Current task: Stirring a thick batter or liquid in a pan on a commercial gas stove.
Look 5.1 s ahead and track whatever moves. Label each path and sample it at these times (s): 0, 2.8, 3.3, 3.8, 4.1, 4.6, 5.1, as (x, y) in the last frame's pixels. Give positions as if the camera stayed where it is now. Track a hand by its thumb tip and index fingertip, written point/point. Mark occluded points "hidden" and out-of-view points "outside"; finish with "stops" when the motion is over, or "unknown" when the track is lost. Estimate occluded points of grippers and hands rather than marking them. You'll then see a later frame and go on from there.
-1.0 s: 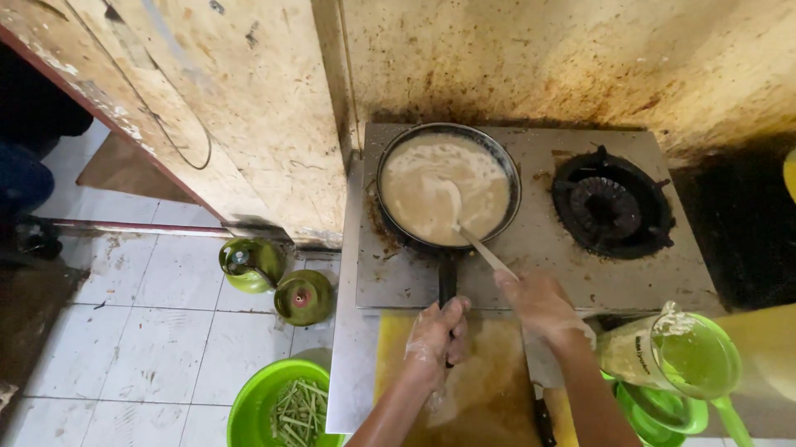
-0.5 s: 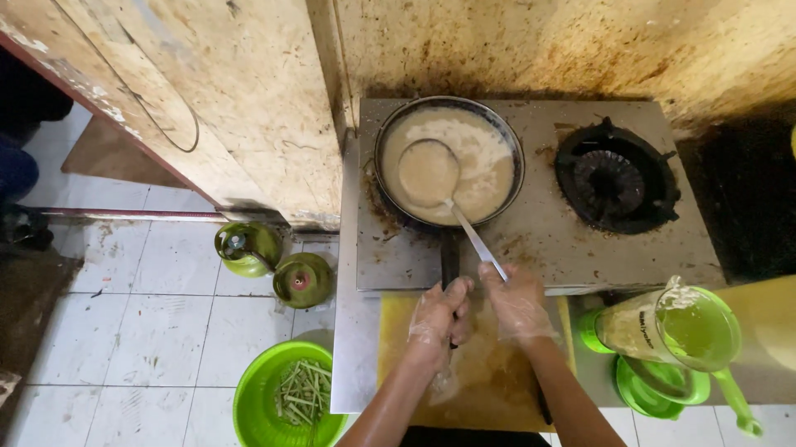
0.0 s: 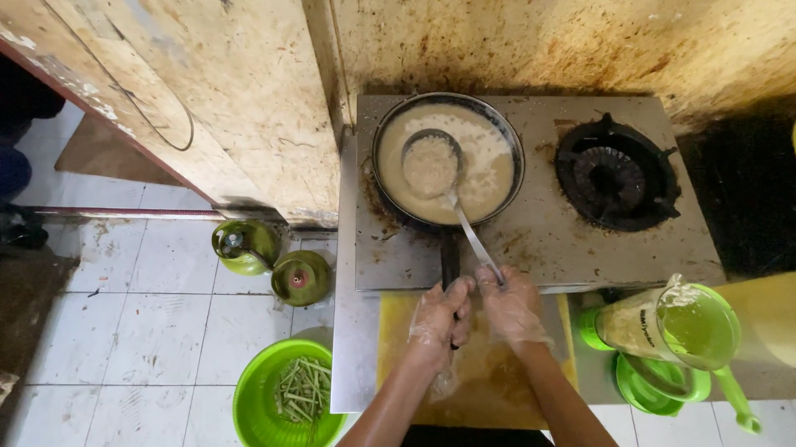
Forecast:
metal slotted skimmer: (456, 206) (487, 231) (487, 231) (487, 231) (460, 209) (459, 204) (494, 154)

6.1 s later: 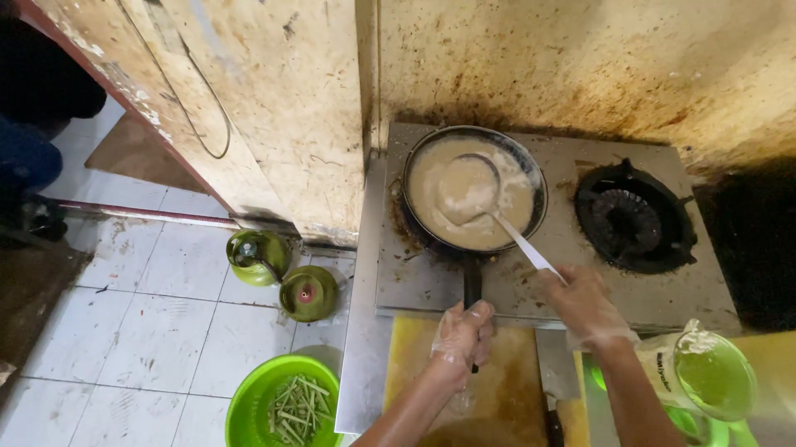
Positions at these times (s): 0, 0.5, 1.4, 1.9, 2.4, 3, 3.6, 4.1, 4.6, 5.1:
metal slotted skimmer: (496, 216) (505, 168) (553, 186) (508, 231) (527, 182) (513, 220) (519, 200) (541, 203) (507, 238) (521, 199)
left hand: (484, 309)/(485, 317) (486, 309)/(477, 310) (481, 307)/(486, 314) (481, 306)/(488, 316) (477, 315)/(482, 320) (477, 317)/(486, 322) (477, 316)/(485, 323) (468, 341)/(456, 344) (466, 352)/(466, 357) (466, 352)/(470, 362)
right hand: (548, 278)/(546, 283) (587, 205)/(596, 208) (603, 230)/(607, 239) (551, 276)/(544, 291) (581, 230)/(590, 232) (554, 266)/(550, 278) (566, 262)/(573, 280) (582, 257)/(590, 259) (548, 279)/(544, 291) (573, 256)/(584, 266)

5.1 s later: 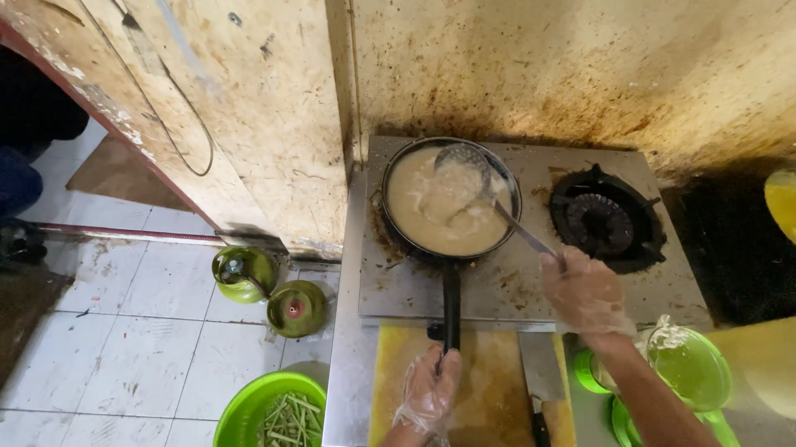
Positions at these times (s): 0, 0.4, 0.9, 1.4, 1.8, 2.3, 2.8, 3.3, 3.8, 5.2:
metal slotted skimmer: (496, 205) (520, 188) (480, 239) (493, 208) (518, 205) (478, 238) (493, 204) (516, 202) (480, 237) (477, 245)
right hand: (549, 257)/(560, 267) (564, 229)/(579, 238) (522, 279)/(526, 302) (546, 259)/(555, 266) (558, 247)/(574, 256) (524, 284)/(530, 306) (546, 255)/(557, 260) (555, 245)/(571, 254) (529, 285)/(533, 305) (524, 289)/(527, 306)

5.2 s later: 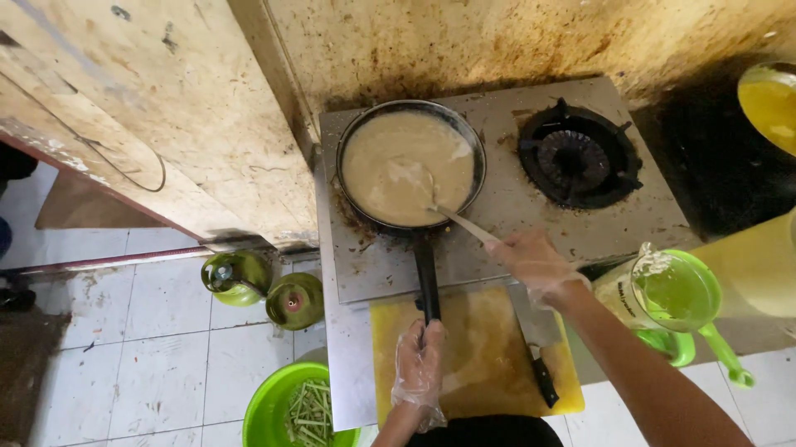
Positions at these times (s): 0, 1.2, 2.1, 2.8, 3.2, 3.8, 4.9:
metal slotted skimmer: (442, 210) (473, 175) (439, 186) (449, 179) (464, 173) (453, 194) (454, 182)
right hand: (495, 247)/(503, 263) (517, 217)/(525, 224) (489, 242)/(496, 248) (500, 241)/(509, 243) (515, 222)/(532, 234) (494, 237)/(504, 248) (502, 240)/(514, 248)

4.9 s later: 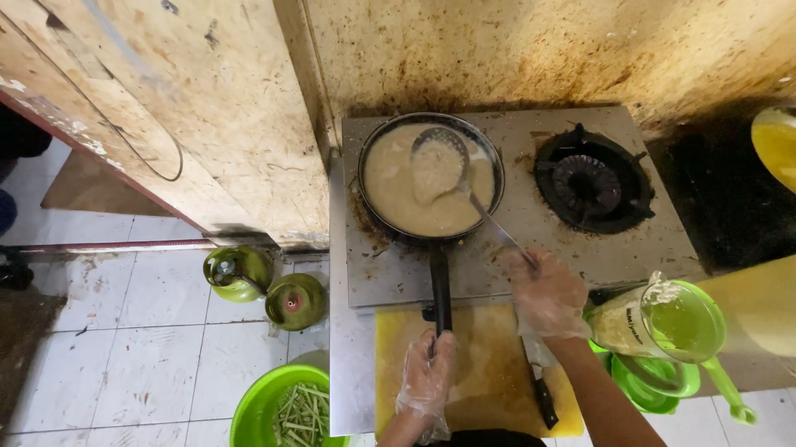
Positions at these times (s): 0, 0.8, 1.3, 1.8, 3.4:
metal slotted skimmer: (471, 196) (477, 206) (452, 209) (471, 193) (493, 224)
right hand: (515, 257)/(525, 266) (511, 256)/(521, 270) (495, 266)/(501, 275) (514, 254)/(532, 263) (533, 274)/(543, 277)

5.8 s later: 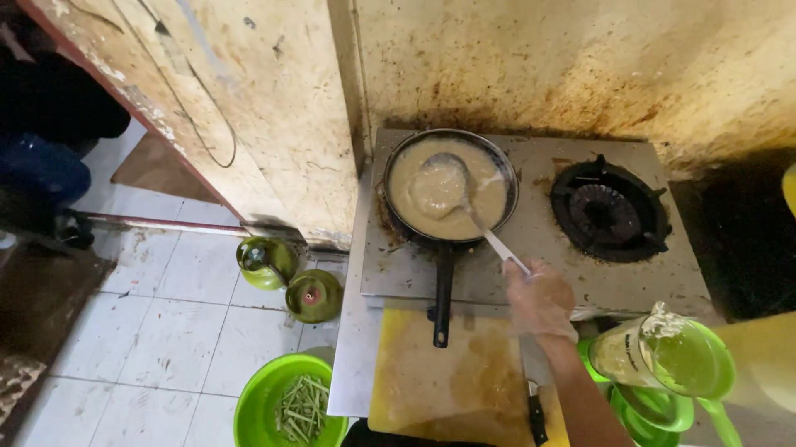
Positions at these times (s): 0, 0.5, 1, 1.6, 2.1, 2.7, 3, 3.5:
metal slotted skimmer: (470, 212) (468, 182) (507, 186) (488, 228) (476, 206) (452, 169) (491, 168) (509, 209)
right hand: (509, 266)/(519, 275) (535, 214)/(536, 213) (570, 215)/(576, 221) (535, 266)/(555, 286) (530, 246)/(552, 255) (529, 172)/(528, 174) (556, 193)/(562, 196) (556, 249)/(563, 257)

